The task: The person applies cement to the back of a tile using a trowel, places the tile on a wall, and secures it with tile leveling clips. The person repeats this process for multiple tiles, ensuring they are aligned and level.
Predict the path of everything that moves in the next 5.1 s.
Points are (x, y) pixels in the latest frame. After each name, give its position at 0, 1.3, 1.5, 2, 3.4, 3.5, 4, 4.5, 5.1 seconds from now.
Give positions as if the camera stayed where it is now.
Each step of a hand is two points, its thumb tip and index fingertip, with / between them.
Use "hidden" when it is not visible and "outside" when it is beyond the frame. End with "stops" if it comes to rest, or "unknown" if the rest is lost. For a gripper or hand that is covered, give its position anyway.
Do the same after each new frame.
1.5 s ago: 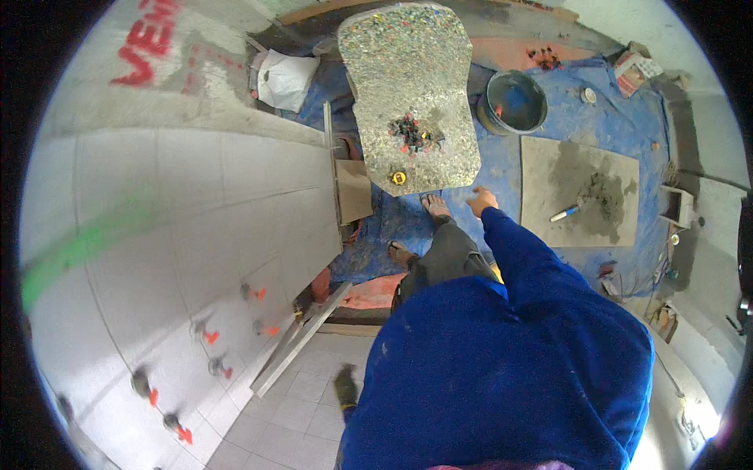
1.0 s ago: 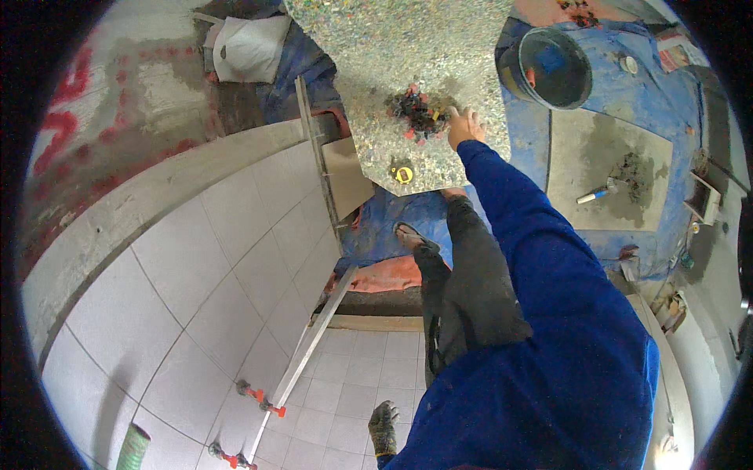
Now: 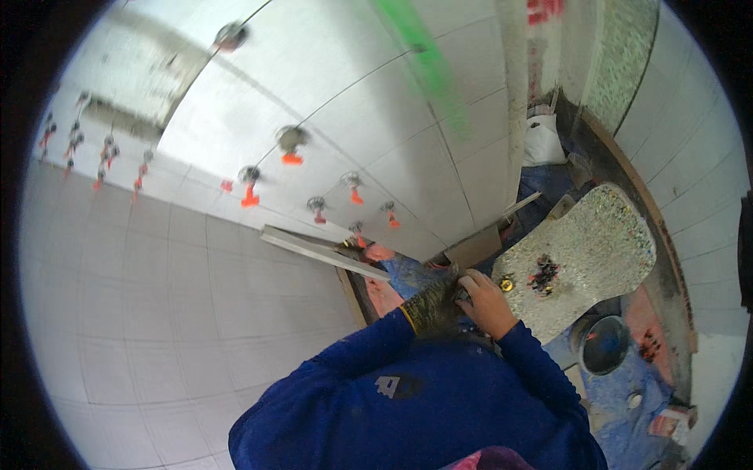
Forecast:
tile leveling clip with orange handle: (461, 294) (409, 199) (399, 198) (404, 210) (400, 208) (407, 218) (401, 215) stops
left hand: (447, 286)/(458, 276) (364, 233)/(363, 221) (366, 240)/(368, 228) (398, 260)/(409, 265) (402, 237)/(396, 216) (401, 237)/(396, 216) (384, 196)/(388, 208) (390, 200)/(395, 211) (399, 249)/(412, 244)
right hand: (460, 301)/(463, 282) (410, 213)/(423, 211) (410, 210)/(414, 214) (407, 201)/(404, 213) (431, 227)/(435, 229) (414, 223)/(413, 230) (378, 216)/(377, 215) (397, 210)/(392, 222) (398, 214)/(402, 225)

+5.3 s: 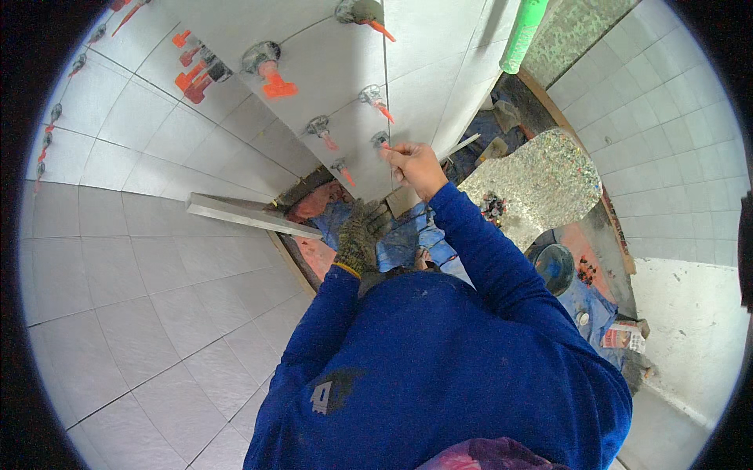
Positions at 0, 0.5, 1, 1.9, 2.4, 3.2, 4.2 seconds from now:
tile leveling clip with orange handle: (382, 143) (388, 143) (385, 143) (371, 182) (349, 178) hidden (357, 167)
left hand: (358, 210)/(371, 203) (342, 217)/(353, 210) (336, 220)/(349, 213) (339, 210)/(358, 199) (345, 185)/(344, 173) (333, 180)/(326, 166) (366, 190)/(368, 178)
right hand: (382, 151)/(385, 158) (387, 151)/(399, 153) (388, 148)/(384, 162) (380, 185)/(375, 200) (355, 179)/(350, 181) (342, 174)/(340, 185) (355, 168)/(357, 186)

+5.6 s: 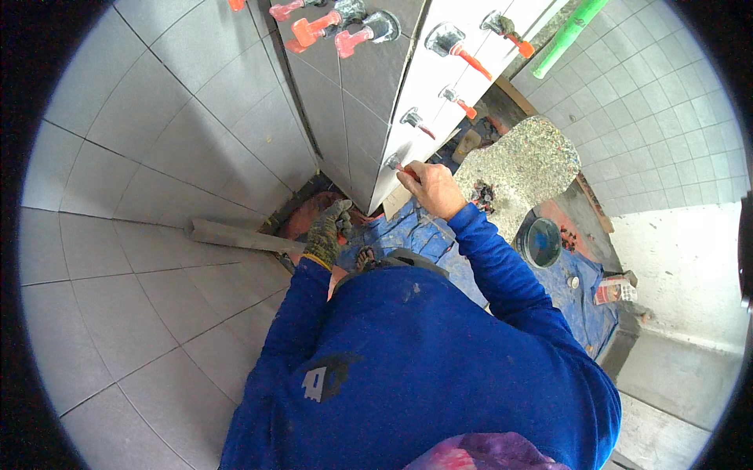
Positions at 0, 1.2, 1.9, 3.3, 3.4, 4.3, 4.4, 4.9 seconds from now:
tile leveling clip with orange handle: (399, 166) (404, 202) hidden (506, 199) (505, 202) (491, 205) (492, 205) (502, 199)
tile leveling clip with orange handle: (342, 236) hidden (336, 212) (366, 208) (314, 233) hidden hidden hidden
left hand: (343, 201)/(345, 206) (357, 198)/(372, 196) (328, 202)/(334, 190) (365, 197)/(357, 185) (311, 213)/(309, 201) (354, 173)/(337, 173) (361, 174)/(345, 173) (354, 185)/(348, 183)
right hand: (397, 176)/(408, 175) (408, 212)/(409, 215) (393, 164)/(410, 143) (513, 200)/(509, 196) (511, 203)/(507, 200) (494, 208)/(486, 206) (496, 209)/(489, 207) (503, 202)/(497, 201)

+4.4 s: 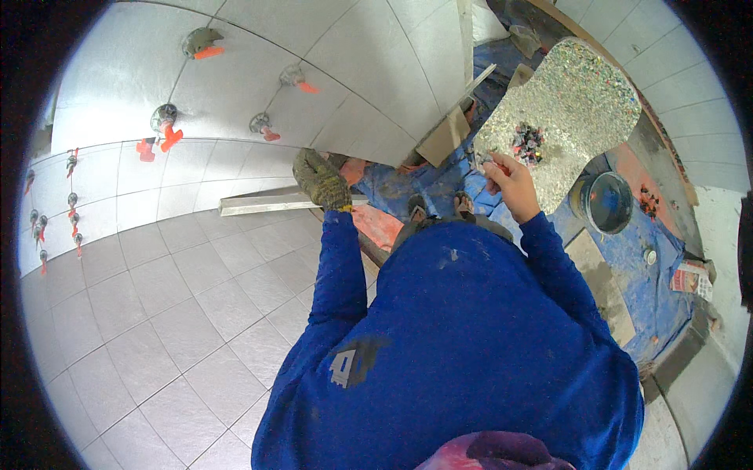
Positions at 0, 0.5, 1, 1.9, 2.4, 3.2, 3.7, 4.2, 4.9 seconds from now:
tile leveling clip with orange handle: (485, 160) (501, 150) (460, 141) (367, 174) (302, 196) (212, 218) (133, 180) (138, 183) (178, 182)
left hand: (320, 149)/(310, 149) (330, 154)/(328, 153) (357, 101)/(361, 97) (314, 171)/(327, 159) (297, 211)/(300, 177) (212, 227)/(204, 198) (143, 205)/(132, 172) (136, 195)/(127, 158) (167, 201)/(150, 163)
right hand: (486, 165)/(485, 161) (499, 155)/(499, 153) (460, 148)/(462, 144) (358, 178)/(367, 179) (307, 184)/(309, 182) (221, 227)/(221, 216) (140, 198)/(143, 178) (140, 191)/(149, 177) (184, 195)/(194, 189)

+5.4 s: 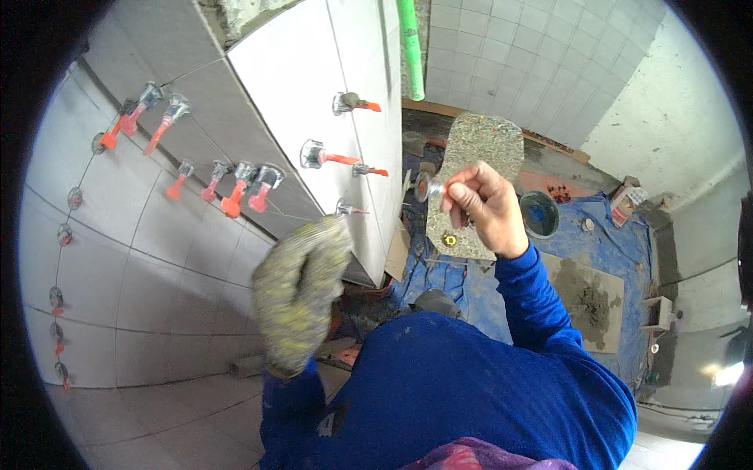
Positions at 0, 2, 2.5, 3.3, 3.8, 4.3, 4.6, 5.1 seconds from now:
tile leveling clip with orange handle: (433, 188) (162, 111) (166, 104) (170, 93) (170, 98) (168, 104) (168, 104) (161, 104)
left hand: (334, 260)/(327, 236) (146, 168)/(139, 139) (157, 154)/(149, 128) (164, 144)/(158, 113) (157, 158)/(163, 120) (162, 151)/(163, 121) (164, 146)/(160, 120) (165, 140)/(157, 119)

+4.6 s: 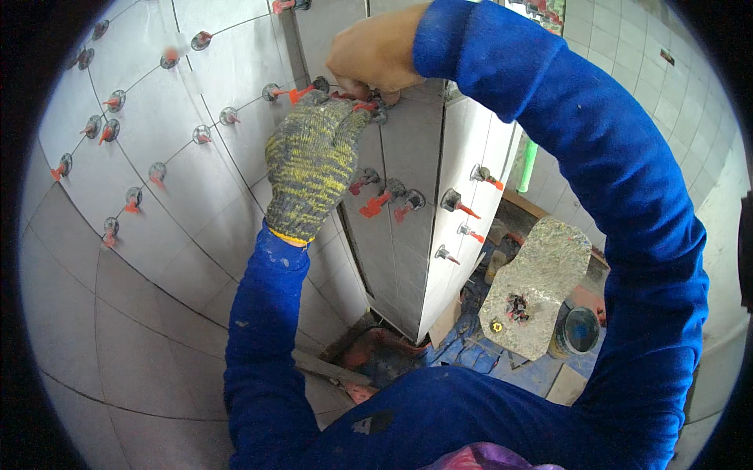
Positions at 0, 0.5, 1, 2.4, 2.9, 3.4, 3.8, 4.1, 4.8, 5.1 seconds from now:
tile leveling clip with orange handle: hidden hidden hidden (445, 243) (436, 226) (451, 236) (452, 229) (446, 227) (458, 205) (433, 218)
left hand: (348, 132)/(353, 112) (354, 129)/(354, 110) (325, 148)/(322, 112) (434, 266)/(438, 214) (435, 249)/(433, 200) (449, 259)/(451, 209) (448, 249)/(445, 201) (448, 249)/(447, 201) (326, 208)/(325, 197) (395, 233)/(397, 207)
right hand: (375, 89)/(367, 84) (383, 97)/(366, 83) (393, 167)/(394, 138) (475, 209)/(444, 234) (461, 228)/(463, 227) (472, 211)/(456, 257) (473, 213)/(460, 231) (465, 213)/(466, 236) (473, 204)/(476, 217) (447, 221)/(454, 225)

